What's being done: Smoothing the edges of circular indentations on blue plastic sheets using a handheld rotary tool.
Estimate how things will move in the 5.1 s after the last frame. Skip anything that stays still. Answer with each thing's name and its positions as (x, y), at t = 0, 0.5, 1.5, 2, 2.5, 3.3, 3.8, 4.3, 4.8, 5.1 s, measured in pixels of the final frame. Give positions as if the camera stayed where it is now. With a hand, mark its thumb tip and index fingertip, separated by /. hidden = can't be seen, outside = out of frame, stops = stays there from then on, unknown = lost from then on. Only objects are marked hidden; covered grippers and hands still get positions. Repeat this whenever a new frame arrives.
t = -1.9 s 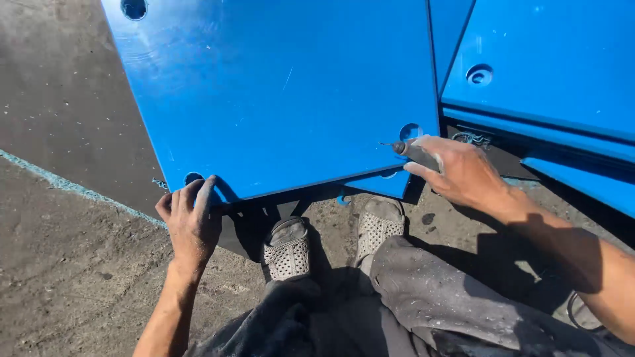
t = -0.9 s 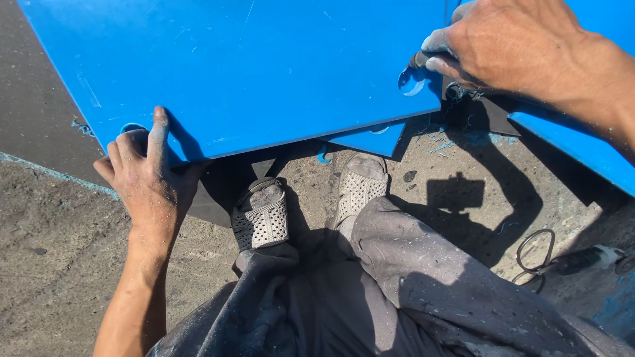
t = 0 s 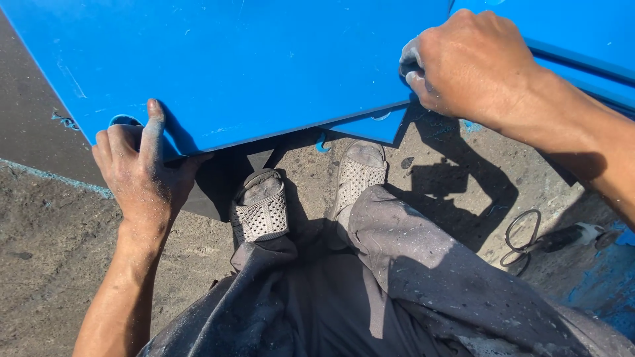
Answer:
grey handheld deburring tool: (409, 68) (424, 69) (451, 40) (415, 21) (411, 15) (392, 100) (357, 158) (402, 20) (413, 7) (409, 56)
blue plastic sheet with corner holes: (238, 60) (223, 64) (223, 51) (220, 52) (219, 57) (215, 28) (217, 39) (202, 33) (197, 49) (197, 49)
left hand: (206, 156)/(155, 108) (190, 171)/(139, 129) (191, 167)/(148, 121) (188, 165)/(149, 123) (189, 165)/(151, 123) (183, 179)/(151, 129) outside (336, 174)/(327, 118) (304, 159)/(324, 123) (304, 158)/(324, 122)
right hand: (420, 73)/(430, 63) (433, 80)/(439, 56) (458, 44)/(475, 21) (436, 28)/(431, 12) (439, 15)/(449, 6) (402, 114)/(404, 83) (361, 178)/(369, 158) (413, 28)/(426, 7) (424, 17)/outside (420, 70)/(432, 54)

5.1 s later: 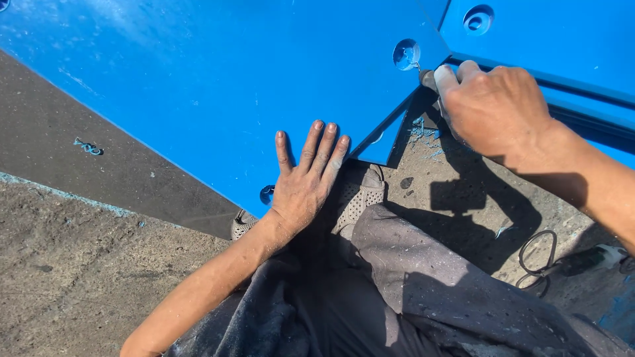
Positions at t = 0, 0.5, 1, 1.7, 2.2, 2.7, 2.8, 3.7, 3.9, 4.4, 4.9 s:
grey handheld deburring tool: (431, 79) (398, 44) (475, 2) (348, 210) (476, 18) outside outside outside (459, 24) (418, 75) (382, 202)
blue plastic sheet with corner holes: (228, 69) (228, 69) (225, 53) (254, 63) (210, 41) (209, 49) (209, 49) (209, 49) (209, 49) (222, 50) (246, 51)
left hand: (322, 171)/(344, 138) (322, 171)/(345, 139) (312, 173)/(333, 140) (131, 187)/(176, 164) (333, 141)/(319, 80) (331, 141)/(338, 75) (330, 144)/(337, 77) (328, 156)/(332, 81) (309, 132)/(331, 87) (271, 198)/(290, 168) (146, 172)/(185, 145)
right hand: (441, 93)/(453, 78) (405, 44)/(413, 27) (447, 34)/(469, 13) (350, 218)/(352, 189) (477, 34)/(486, 4) outside outside outside (454, 39)/(473, 12) (435, 90)/(428, 55) (380, 212)/(370, 177)

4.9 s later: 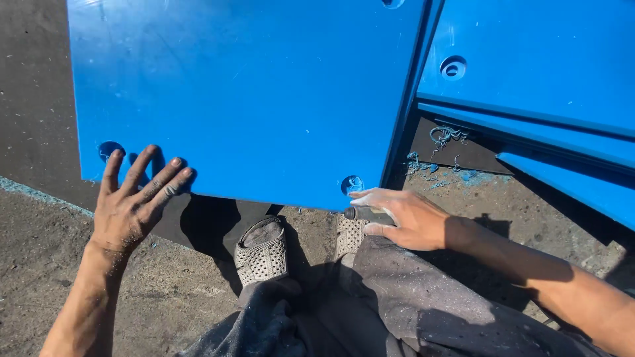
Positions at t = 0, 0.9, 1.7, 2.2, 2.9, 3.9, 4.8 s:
grey handheld deburring tool: (369, 213) (387, 28) (392, 24) (395, 21) (412, 62) (391, 178) outside
blue plastic sheet with corner holes: (243, 89) (213, 90) (197, 87) (197, 87) (220, 65) (244, 125) outside
left hand: (159, 196)/(191, 171) (335, 198)/(343, 144) (334, 204)/(342, 144) (313, 218)/(320, 164) (150, 171)/(103, 163) (84, 161)/(107, 193) outside
right hand: (367, 222)/(356, 191) (417, 31)/(418, 14) (385, 58)/(396, 52) (384, 56)/(408, 34) (394, 73)/(406, 35) (372, 183)/(385, 185) outside

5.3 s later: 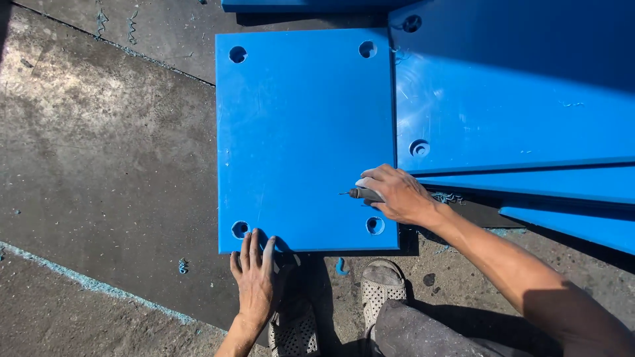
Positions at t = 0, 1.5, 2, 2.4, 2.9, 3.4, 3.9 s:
grey handheld deburring tool: (365, 194) (390, 197) (388, 194) (386, 191) (375, 213) (368, 197) (362, 181)
blue plastic sheet with corner holes: (306, 141) (270, 225) (267, 233) (269, 231) (261, 229) (258, 243) (250, 240)
left hand: (281, 268)/(271, 235) (253, 233)/(249, 209) (258, 234)/(250, 210) (259, 238)/(252, 212) (260, 240)/(250, 215) (257, 242)/(252, 218) (246, 247)/(244, 224)
right hand: (373, 207)/(360, 185) (398, 204)/(405, 192) (382, 227)/(378, 219) (390, 196)/(391, 184) (394, 216)/(383, 207) (369, 205)/(371, 202) (365, 183)/(375, 173)

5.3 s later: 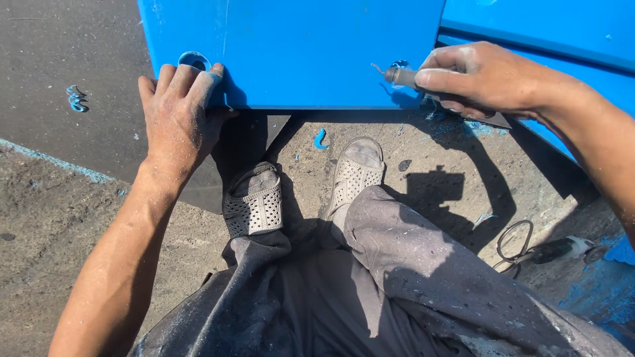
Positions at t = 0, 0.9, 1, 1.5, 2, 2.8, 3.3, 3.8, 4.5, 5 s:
grey handheld deburring tool: (412, 78) (395, 66) (398, 61) (441, 78) (411, 59) (420, 93) (396, 98) (233, 82) (200, 73) (178, 86)
blue plastic sheet with corner holes: (293, 50) (295, 44) (295, 42) (291, 44) (289, 56) (285, 43) (296, 18) outside outside outside
left hand: (226, 109)/(214, 67) (224, 111)/(213, 69) (226, 110)/(213, 68) (221, 113)/(211, 71) (218, 112)/(213, 77) (216, 112)/(211, 73) (211, 110)/(203, 72) (163, 115)/(147, 108) (172, 117)/(162, 115) (173, 118)/(163, 112)
right hand: (427, 83)/(443, 71) (411, 65)/(411, 53) (410, 56)/(413, 48) (440, 92)/(449, 61) (420, 62)/(433, 55) (417, 109)/(439, 77) (382, 115)/(400, 93) (256, 102)/(240, 67) (212, 78)/(213, 62) (187, 75)/(178, 72)

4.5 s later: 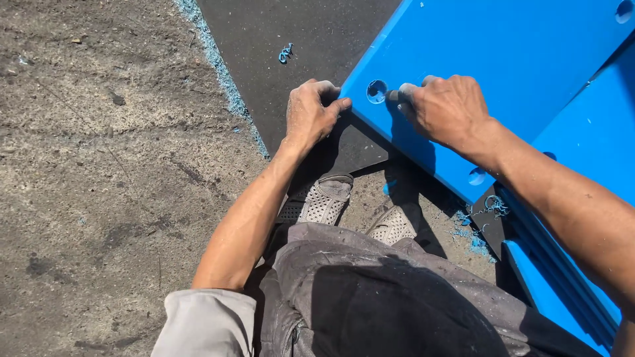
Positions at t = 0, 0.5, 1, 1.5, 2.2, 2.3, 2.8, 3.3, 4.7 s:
grey handheld deburring tool: (396, 96) (383, 93) (398, 94) (385, 100) (367, 108) (366, 86) (378, 116) hidden (548, 224)
blue plastic sheet with corner holes: (486, 60) (486, 60) (486, 60) (486, 60) (486, 60) (486, 60) (486, 60) (486, 60) (479, 113)
left hand: (348, 103)/(338, 96) (349, 104)/(339, 95) (346, 106)/(337, 99) (345, 106)/(334, 99) (344, 106)/(334, 98) (345, 104)/(335, 97) (343, 104)/(333, 95) (336, 113)/(331, 105) (465, 237)/(488, 227)
right hand: (404, 106)/(408, 97) (402, 94)/(391, 86) (404, 107)/(419, 97) (375, 114)/(378, 114) (371, 120)/(366, 111) (375, 95)/(374, 84) (380, 129)/(379, 116) unknown

